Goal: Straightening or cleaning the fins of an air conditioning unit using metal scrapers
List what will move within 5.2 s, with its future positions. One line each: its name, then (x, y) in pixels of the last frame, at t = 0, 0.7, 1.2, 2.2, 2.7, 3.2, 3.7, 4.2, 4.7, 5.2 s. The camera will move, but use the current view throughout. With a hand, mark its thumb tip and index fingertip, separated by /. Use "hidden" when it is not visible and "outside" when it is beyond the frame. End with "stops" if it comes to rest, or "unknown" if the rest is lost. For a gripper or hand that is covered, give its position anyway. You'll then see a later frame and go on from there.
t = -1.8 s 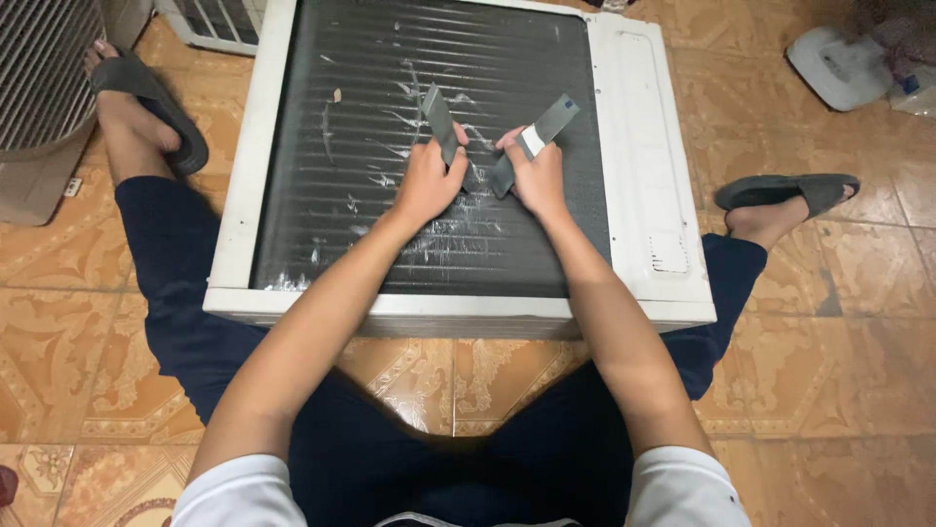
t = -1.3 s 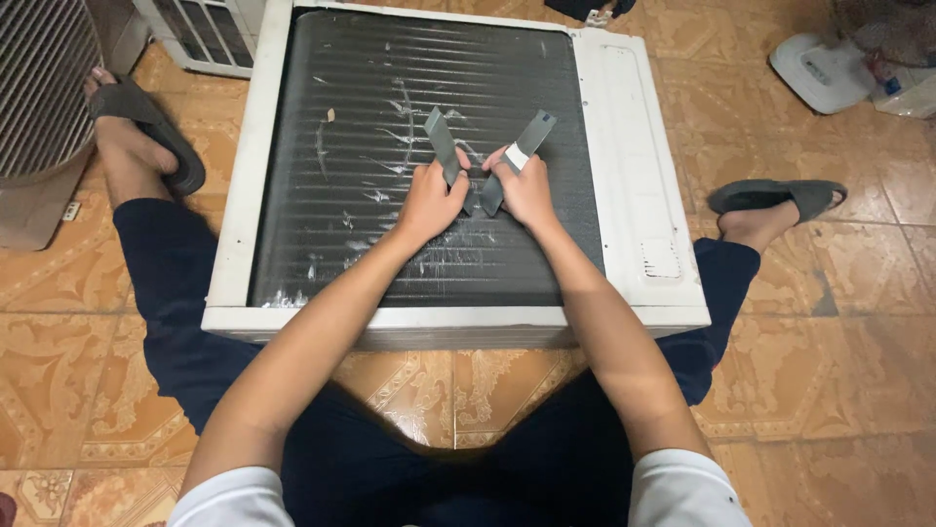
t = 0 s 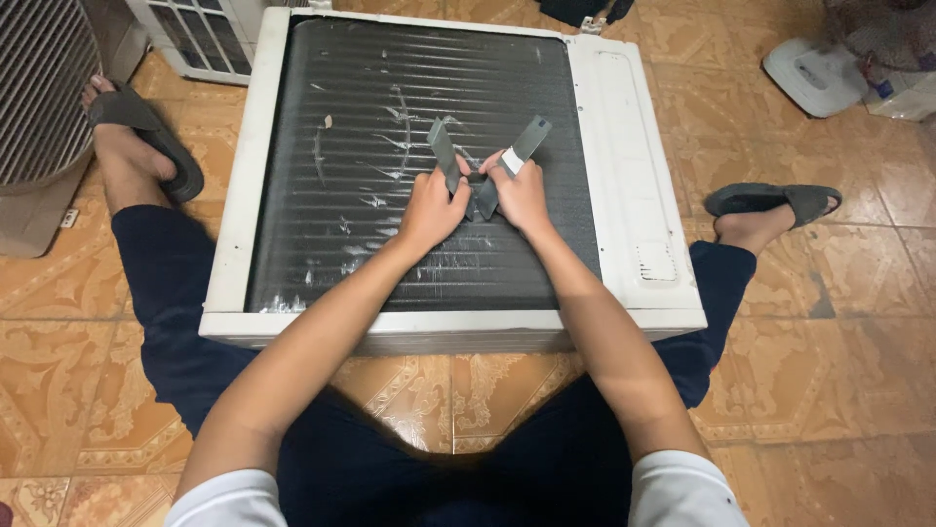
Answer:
left hand: (460, 179)/(467, 175) (465, 183)/(468, 178) (470, 185)/(471, 182) (466, 185)/(467, 180) (459, 188)/(461, 181) (463, 188)/(465, 180) (467, 189)/(470, 185) (468, 189)/(469, 187) (464, 193)/(468, 189) (472, 196)/(476, 188)

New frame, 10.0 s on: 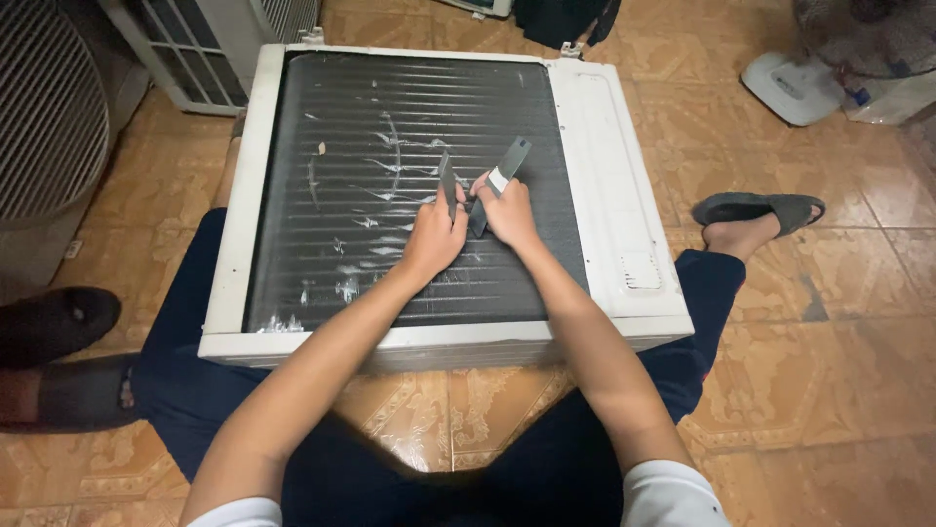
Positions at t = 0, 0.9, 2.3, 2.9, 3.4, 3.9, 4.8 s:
left hand: (461, 207)/(462, 201) (463, 210)/(464, 200) (460, 204)/(467, 196) (468, 208)/(459, 181) (469, 206)/(458, 177) (470, 204)/(463, 180) (467, 201)/(472, 193)

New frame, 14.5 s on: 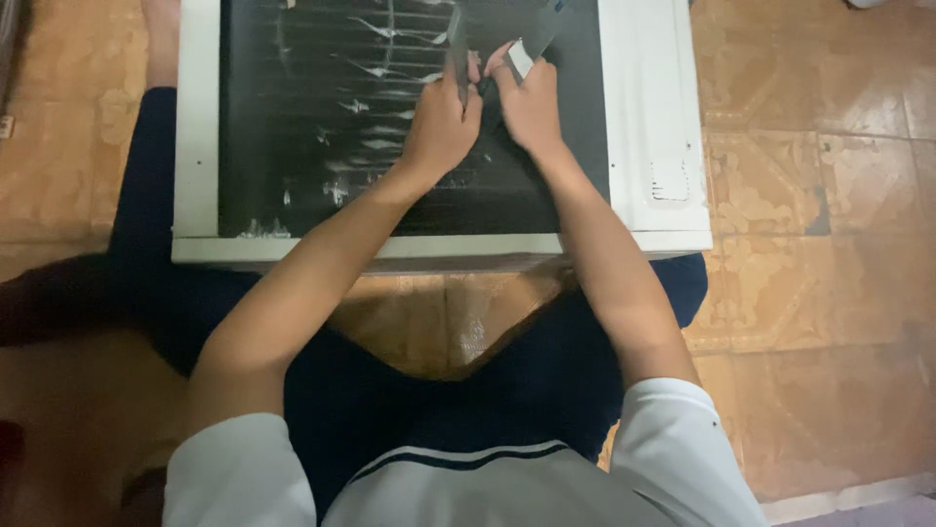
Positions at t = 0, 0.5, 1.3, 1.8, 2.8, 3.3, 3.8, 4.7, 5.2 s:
gray metal scraper: (459, 59) (467, 55) (460, 51) (460, 41) (452, 40) (453, 43) stops
gray metal scraper with white label: (521, 59) (527, 54) (530, 56) (525, 50) (524, 39) (523, 45) (523, 48) stops
left hand: (473, 89)/(479, 72) (477, 88)/(481, 55) (471, 67)/(476, 65) (474, 79)/(478, 70) (471, 68)/(469, 71) (469, 75)/(476, 60) (470, 79)/(475, 62) (474, 77)/(475, 55) (472, 78)/(476, 52)
right hand: (496, 66)/(488, 74) (500, 60)/(492, 69) (507, 59)/(494, 67) (501, 56)/(488, 68) (500, 42)/(489, 59) (501, 53)/(491, 63) (498, 54)/(491, 68) stops

